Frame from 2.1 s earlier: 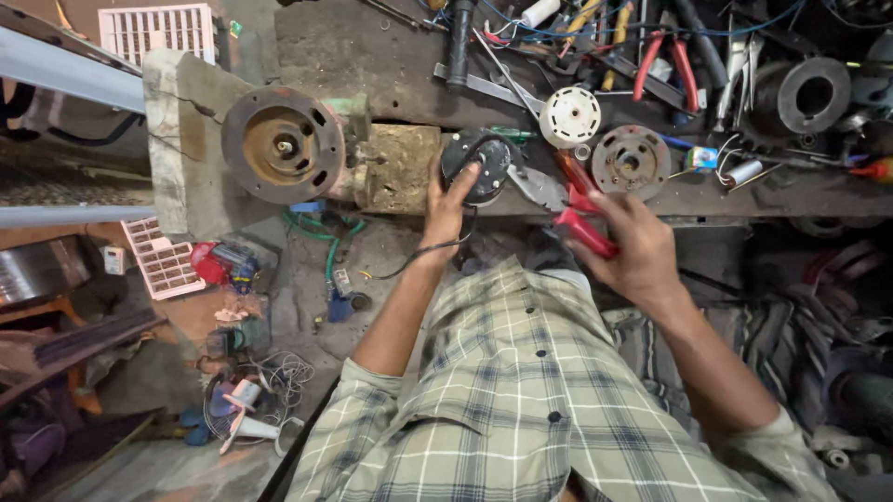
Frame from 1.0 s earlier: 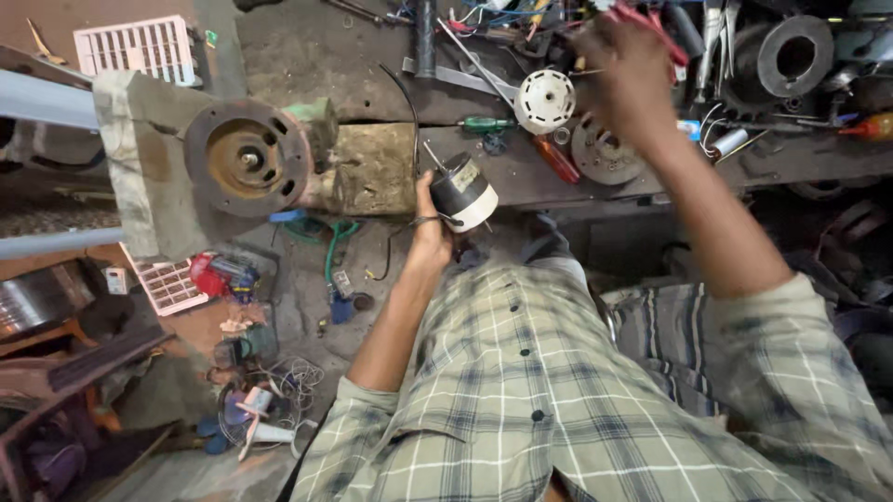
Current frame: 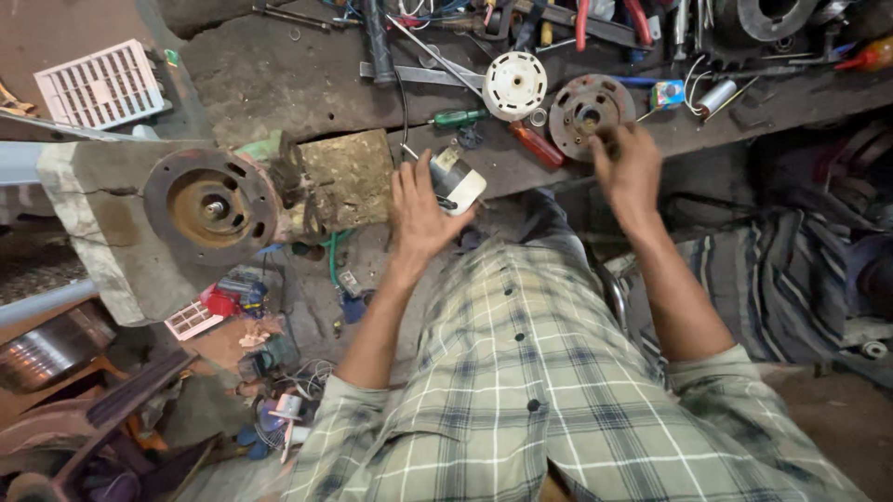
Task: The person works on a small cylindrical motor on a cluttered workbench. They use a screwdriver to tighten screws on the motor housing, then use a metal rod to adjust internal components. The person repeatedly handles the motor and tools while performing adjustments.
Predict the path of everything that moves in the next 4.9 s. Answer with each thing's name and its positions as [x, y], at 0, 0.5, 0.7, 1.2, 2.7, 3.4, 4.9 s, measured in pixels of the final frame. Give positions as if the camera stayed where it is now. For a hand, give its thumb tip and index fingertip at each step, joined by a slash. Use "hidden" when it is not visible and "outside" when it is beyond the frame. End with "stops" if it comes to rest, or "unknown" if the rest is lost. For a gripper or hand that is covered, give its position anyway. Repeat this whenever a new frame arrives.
left hand: [471, 207]/[423, 149] [479, 195]/[426, 147] [472, 192]/[422, 147] [471, 200]/[421, 155] [476, 206]/[418, 165] [469, 211]/[412, 171] [461, 206]/[404, 167]
right hand: [590, 140]/[599, 132] [589, 150]/[603, 146] [576, 158]/[577, 150] [583, 161]/[586, 155] [489, 207]/[492, 196] [487, 199]/[489, 187] [472, 202]/[470, 184]

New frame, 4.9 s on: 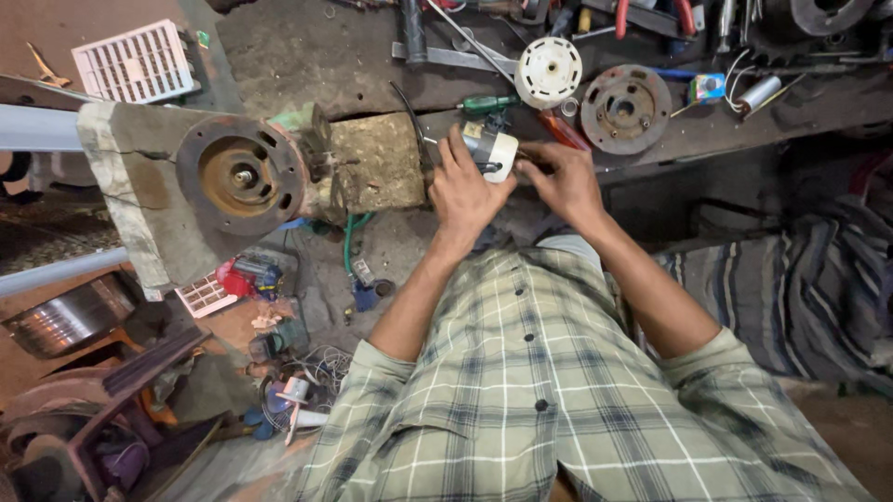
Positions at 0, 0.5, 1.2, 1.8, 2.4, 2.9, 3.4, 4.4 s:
left hand: [510, 169]/[453, 123] [503, 164]/[448, 120] [501, 166]/[442, 120] [503, 171]/[446, 119] [504, 175]/[445, 121] [506, 175]/[449, 123] [508, 175]/[449, 125] [501, 188]/[446, 136]
right hand: [521, 165]/[521, 145] [518, 159]/[518, 145] [515, 148]/[514, 153] [589, 121]/[590, 106] [539, 151]/[541, 145] [531, 169]/[531, 157] [530, 165]/[531, 160] [517, 180]/[525, 186]

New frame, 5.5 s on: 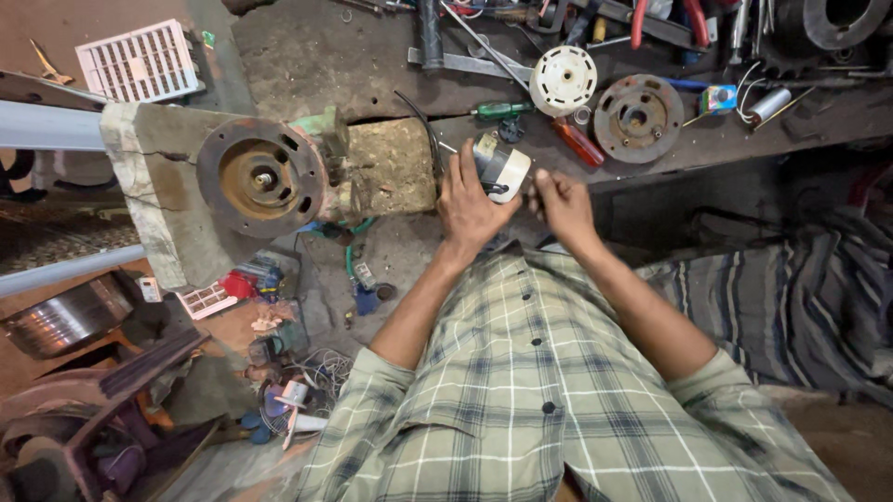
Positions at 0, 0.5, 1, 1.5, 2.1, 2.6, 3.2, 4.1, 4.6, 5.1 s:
small black and white cylindrical motor: [501, 167] [500, 165] [498, 164] [498, 163] [496, 160] [496, 159] [497, 159] [502, 148] stops
left hand: [515, 194]/[466, 138] [516, 189]/[465, 136] [514, 193]/[461, 135] [513, 189]/[462, 133] [510, 187]/[461, 130] [512, 187]/[461, 130] [512, 186]/[460, 129] [518, 171]/[466, 119] [525, 168]/[467, 111] [523, 164]/[467, 112]
right hand: [541, 169]/[542, 194] [534, 175]/[534, 191] [531, 178]/[539, 182] [529, 184]/[537, 184] [529, 180]/[533, 173] [531, 177]/[539, 171] [533, 164]/[528, 185] [546, 166]/[545, 159] [544, 148]/[553, 140] [551, 142]/[555, 137]

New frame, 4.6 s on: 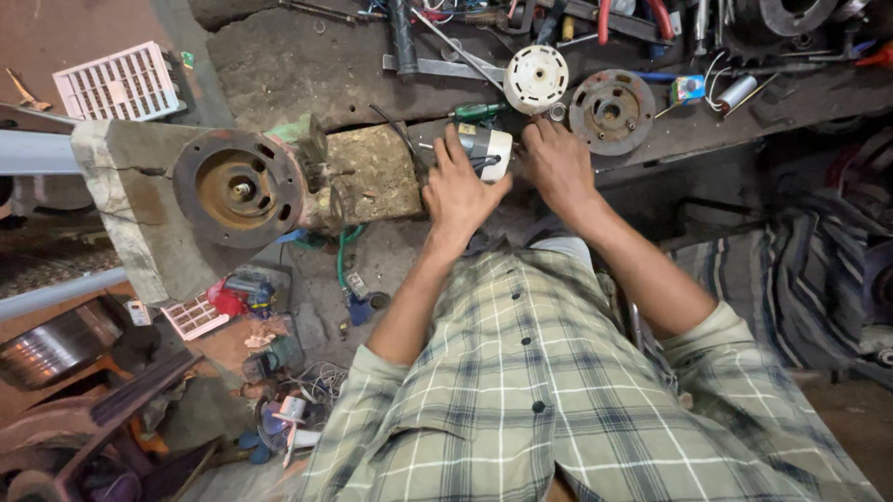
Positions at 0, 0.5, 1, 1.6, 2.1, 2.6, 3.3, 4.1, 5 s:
left hand: [505, 174]/[446, 123] [503, 170]/[445, 123] [503, 171]/[443, 125] [503, 171]/[443, 124] [501, 170]/[440, 120] [499, 167]/[436, 116] stops
right hand: [522, 153]/[530, 145] [528, 147]/[532, 141] [523, 150]/[530, 141] [519, 154]/[528, 140] [519, 153]/[527, 139] [518, 143]/[519, 140] [548, 130]/[551, 123] [599, 130]/[597, 119] [607, 135]/[608, 126]

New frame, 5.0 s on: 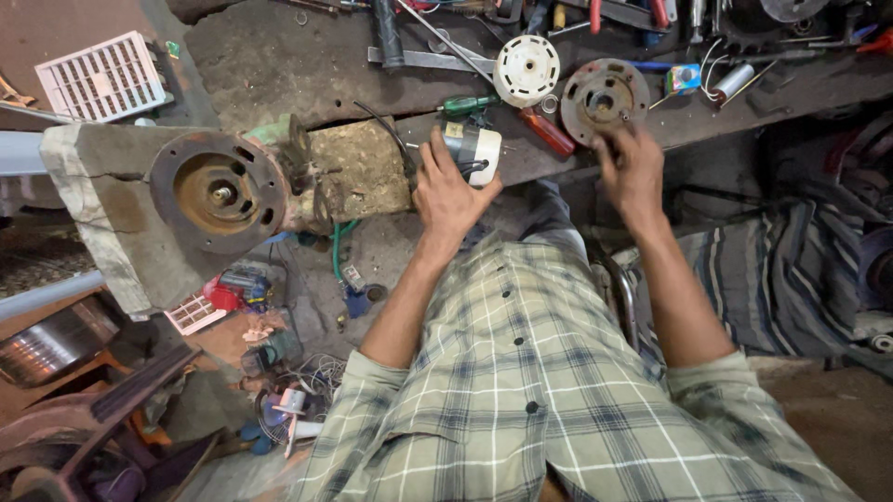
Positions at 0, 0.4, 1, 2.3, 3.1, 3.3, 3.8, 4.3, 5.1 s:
rusty slotted metal end cover: [604, 103] [604, 100] [601, 84] stops
left hand: [494, 175]/[431, 126] [494, 175]/[432, 124] [493, 181]/[434, 132] [494, 180]/[434, 130] [492, 182]/[432, 134] [492, 186]/[431, 138] [491, 192]/[432, 142] stops
right hand: [600, 143]/[601, 134] [588, 162]/[592, 153] [579, 147]/[578, 136] [521, 158]/[520, 157] [508, 179]/[510, 153] [510, 182]/[511, 161] [510, 190]/[507, 152] [505, 192]/[509, 163] [504, 160]/[503, 178]

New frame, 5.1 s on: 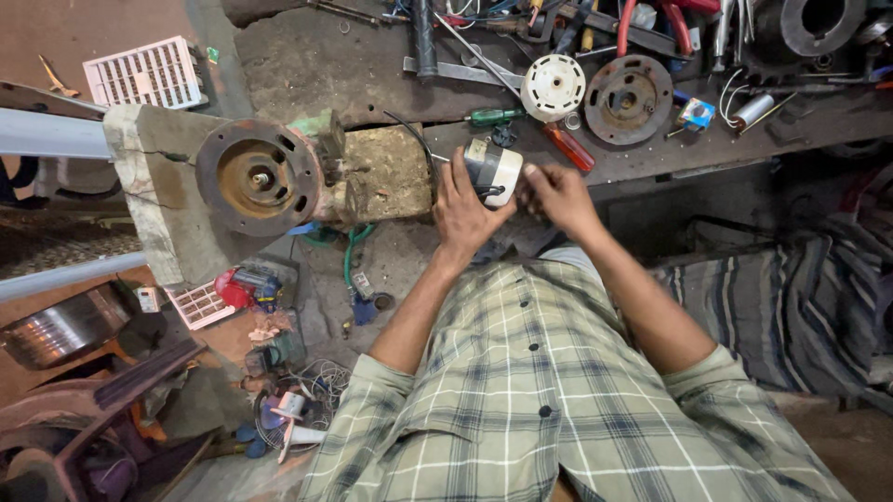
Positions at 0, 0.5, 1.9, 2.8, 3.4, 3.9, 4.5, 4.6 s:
right hand: [531, 167]/[529, 185] [527, 170]/[522, 193] [522, 186]/[528, 181] [527, 192]/[537, 184] [527, 200]/[530, 185] stops

